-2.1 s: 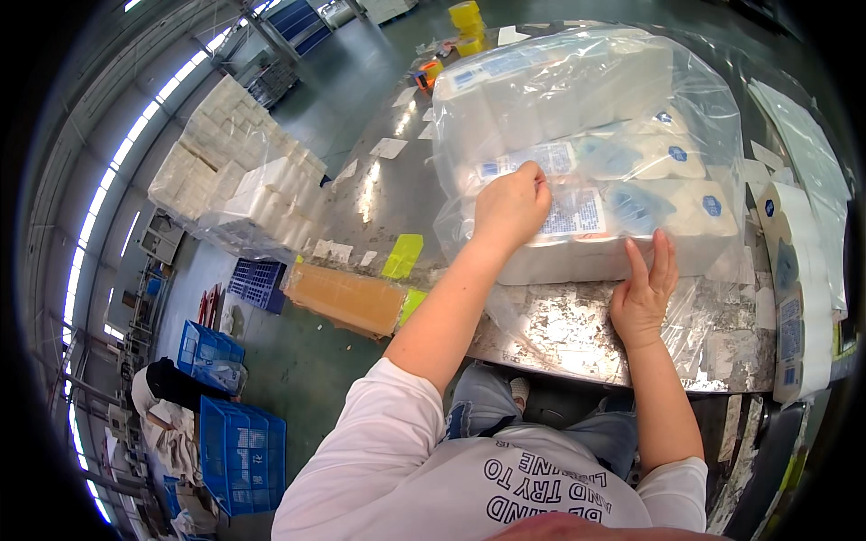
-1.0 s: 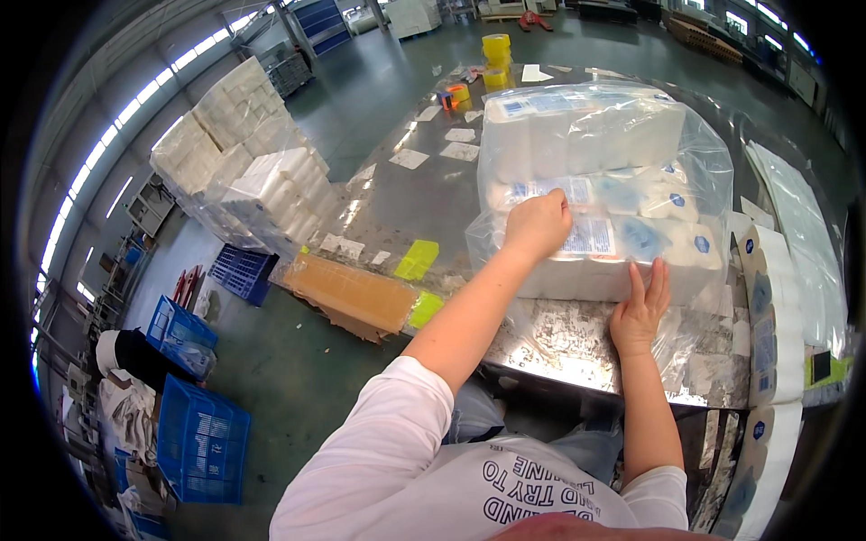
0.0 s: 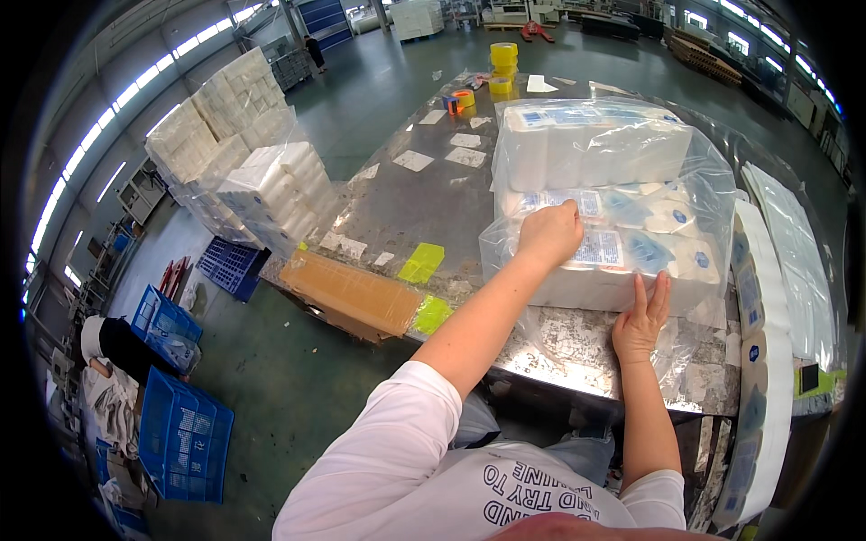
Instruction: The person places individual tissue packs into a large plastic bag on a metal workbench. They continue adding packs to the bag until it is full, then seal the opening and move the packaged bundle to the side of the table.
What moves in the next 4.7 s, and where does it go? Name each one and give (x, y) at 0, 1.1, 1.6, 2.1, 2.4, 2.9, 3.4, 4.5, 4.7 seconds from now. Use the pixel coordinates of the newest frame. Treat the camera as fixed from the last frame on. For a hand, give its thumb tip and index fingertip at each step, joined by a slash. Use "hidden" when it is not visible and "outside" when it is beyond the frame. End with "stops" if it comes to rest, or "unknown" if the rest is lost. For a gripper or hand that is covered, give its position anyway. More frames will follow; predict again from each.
long white tissue pack with blue print: (758, 423) (758, 423) (758, 423) (758, 423) (758, 423) (758, 423) (771, 388) (674, 377) (661, 381)

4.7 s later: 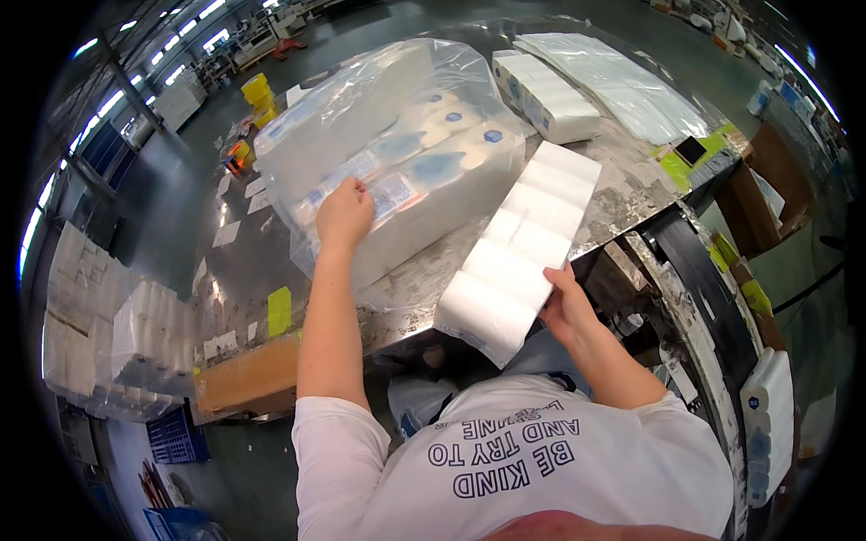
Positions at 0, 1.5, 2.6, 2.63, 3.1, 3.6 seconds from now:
large clear plastic bag: (390, 156) (378, 156) (381, 161) (380, 161) (354, 168) (288, 209)
long white tissue pack with blue print: (522, 252) (361, 125) stops
long white tissue pack with blue print: (767, 425) (767, 425) (575, 221) (569, 225) (567, 238) (459, 293)
left hand: (363, 194)/(360, 193) (394, 177)/(394, 174) (376, 219)/(369, 195) (378, 227)/(369, 199) (313, 220)/(313, 217) (325, 199)/(334, 189)
right hand: (549, 270)/(552, 251) (426, 325)/(408, 314) (595, 256)/(591, 233) (590, 259)/(586, 238) (632, 263)/(592, 254) (527, 312)/(464, 303)

